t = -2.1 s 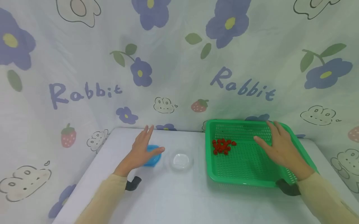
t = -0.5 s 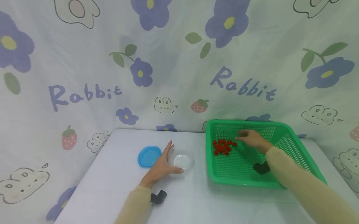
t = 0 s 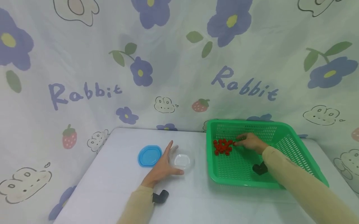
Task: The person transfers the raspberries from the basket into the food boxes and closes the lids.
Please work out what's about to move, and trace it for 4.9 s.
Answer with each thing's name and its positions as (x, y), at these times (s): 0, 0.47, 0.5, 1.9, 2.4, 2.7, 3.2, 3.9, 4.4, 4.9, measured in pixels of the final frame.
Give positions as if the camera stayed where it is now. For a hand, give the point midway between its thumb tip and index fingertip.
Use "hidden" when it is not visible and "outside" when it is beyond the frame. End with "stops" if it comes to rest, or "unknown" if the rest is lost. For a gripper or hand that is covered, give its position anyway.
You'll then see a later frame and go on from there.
red raspberry: (234, 144) (235, 144) (234, 144) (231, 138) (230, 137) (225, 137) (214, 143) (196, 151) (183, 152) (176, 154)
right hand: (231, 142) (230, 145) (230, 145) (226, 140) (224, 139) (219, 140) (209, 146) (189, 154) (176, 155) (170, 156)

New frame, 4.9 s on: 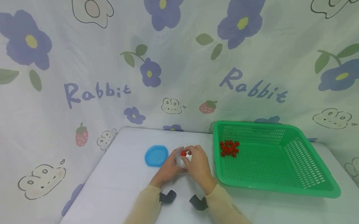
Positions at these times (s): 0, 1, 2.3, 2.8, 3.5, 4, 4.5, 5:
right hand: (177, 155) (177, 157) (176, 150) (181, 145) (200, 134) (217, 127) (227, 125) (232, 129)

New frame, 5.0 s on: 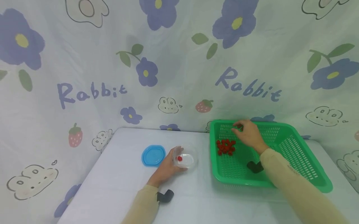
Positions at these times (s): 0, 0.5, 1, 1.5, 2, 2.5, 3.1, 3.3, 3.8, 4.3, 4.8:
red raspberry: (233, 142) (233, 142) (233, 142) (233, 143) (233, 143) (232, 141) (229, 136) (227, 136) (222, 136) (216, 140) (206, 147)
right hand: (228, 128) (229, 134) (228, 141) (228, 143) (229, 144) (229, 142) (223, 138) (221, 137) (217, 138) (211, 143) (200, 151)

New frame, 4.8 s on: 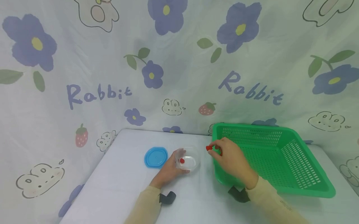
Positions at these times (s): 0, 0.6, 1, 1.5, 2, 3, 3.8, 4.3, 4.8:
red raspberry: (209, 148) (194, 153) (188, 155) (185, 157) (184, 158) hidden (187, 166) stops
right hand: (203, 152) (189, 157) (183, 158) (179, 160) (178, 161) (176, 159) (179, 154) (186, 150) (198, 144)

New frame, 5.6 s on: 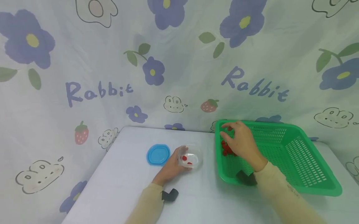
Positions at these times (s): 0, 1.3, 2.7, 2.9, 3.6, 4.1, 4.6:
red raspberry: hidden (232, 142) (231, 142) (231, 142) (231, 140) (231, 134) (226, 135)
right hand: (216, 131) (229, 132) (229, 144) (229, 145) (229, 144) (226, 136) (220, 137)

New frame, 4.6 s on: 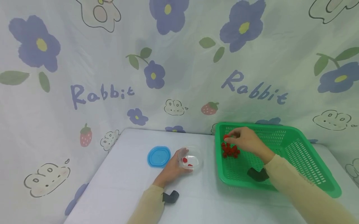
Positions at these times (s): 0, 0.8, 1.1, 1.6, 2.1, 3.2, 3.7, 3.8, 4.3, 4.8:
red raspberry: (226, 137) (216, 143) (210, 146) (203, 150) (193, 153) (190, 158) (187, 163) stops
right hand: (220, 139) (211, 148) (206, 150) (197, 153) (187, 156) (184, 161) (183, 161) (184, 161) (183, 159) (183, 156)

